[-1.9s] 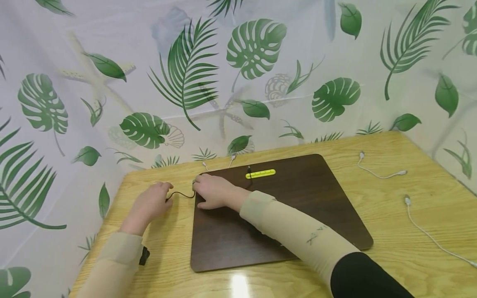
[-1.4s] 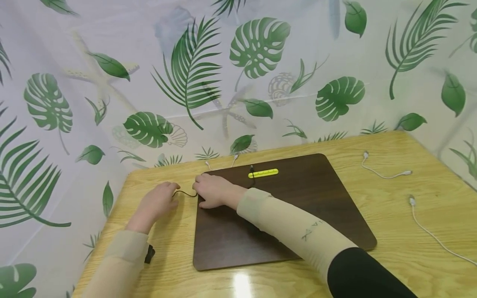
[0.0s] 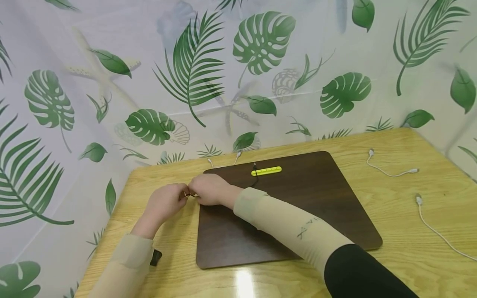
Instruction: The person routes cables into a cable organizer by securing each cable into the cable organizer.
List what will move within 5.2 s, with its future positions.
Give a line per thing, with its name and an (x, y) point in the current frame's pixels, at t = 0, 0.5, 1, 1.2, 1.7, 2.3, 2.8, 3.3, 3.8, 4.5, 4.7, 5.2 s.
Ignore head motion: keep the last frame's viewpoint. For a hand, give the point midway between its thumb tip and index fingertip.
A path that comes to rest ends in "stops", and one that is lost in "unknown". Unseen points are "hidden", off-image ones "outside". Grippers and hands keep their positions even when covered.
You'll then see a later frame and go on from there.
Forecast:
short black cable: (191, 195) (191, 193) (195, 192) (196, 191) (201, 189) (208, 186) (214, 186) (218, 187) (225, 188) (232, 188) (234, 189) (242, 191)
left hand: (199, 192) (199, 191) (199, 192) (201, 191) (204, 190) (208, 188) (214, 191) (219, 191) (224, 192) (229, 191) (231, 191) (238, 193)
right hand: (208, 192) (211, 190) (215, 187) (216, 186) (220, 183) (226, 178) (232, 176) (237, 176) (243, 177) (251, 177) (253, 178) (261, 178)

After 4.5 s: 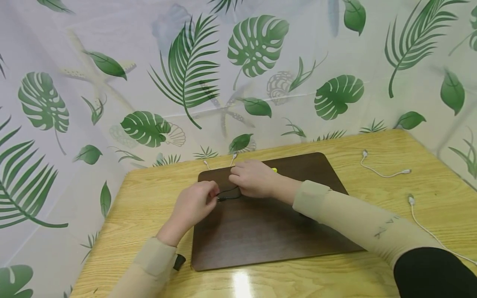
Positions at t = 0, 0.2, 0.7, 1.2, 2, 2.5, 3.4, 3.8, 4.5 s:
short black cable: (228, 190) (230, 191) (237, 192) (242, 191) (249, 187) (250, 186) (252, 183) stops
left hand: (225, 192) (227, 193) (234, 194) (238, 195) (244, 196) (249, 196) (251, 190) stops
right hand: (246, 178) (248, 179) (256, 179) (260, 178) (264, 175) (267, 173) (266, 168) stops

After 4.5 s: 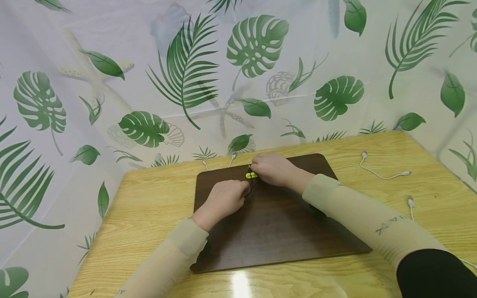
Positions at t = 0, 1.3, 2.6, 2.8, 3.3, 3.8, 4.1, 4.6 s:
short black cable: (253, 185) (252, 185) (250, 186) (250, 186) (248, 186) (245, 187) (243, 189) (241, 189)
left hand: (249, 193) (248, 194) (245, 192) (243, 191) (240, 192) (237, 196) (236, 196) (231, 194)

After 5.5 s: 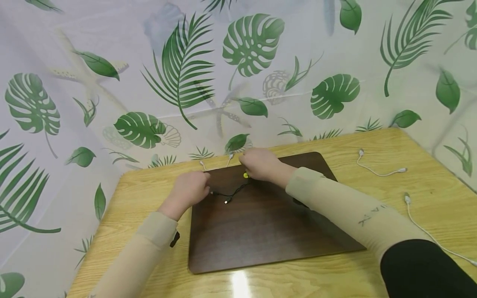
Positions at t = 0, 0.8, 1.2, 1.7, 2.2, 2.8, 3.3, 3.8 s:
left hand: (215, 184) (211, 174) (211, 171) (212, 169) stops
right hand: (256, 165) (246, 159) (243, 159) (242, 161) (239, 160) stops

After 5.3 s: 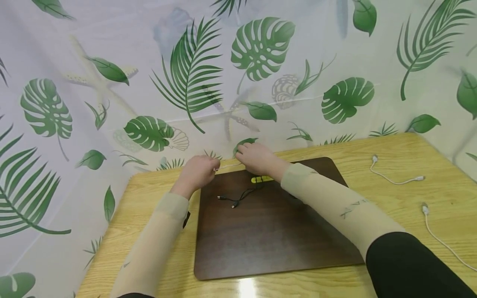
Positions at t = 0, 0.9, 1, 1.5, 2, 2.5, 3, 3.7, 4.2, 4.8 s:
short white cable: (230, 166) (236, 171) (236, 172) (239, 176) (243, 177) (244, 182) (249, 185) (255, 187) (259, 189) (261, 192)
left hand: (223, 167) (227, 173) (228, 174) (231, 175) (235, 176) (235, 181) (240, 185) (246, 188) (251, 193) (254, 197)
right hand: (250, 159) (257, 164) (258, 165) (261, 167) (264, 167) (266, 169) (270, 170) stops

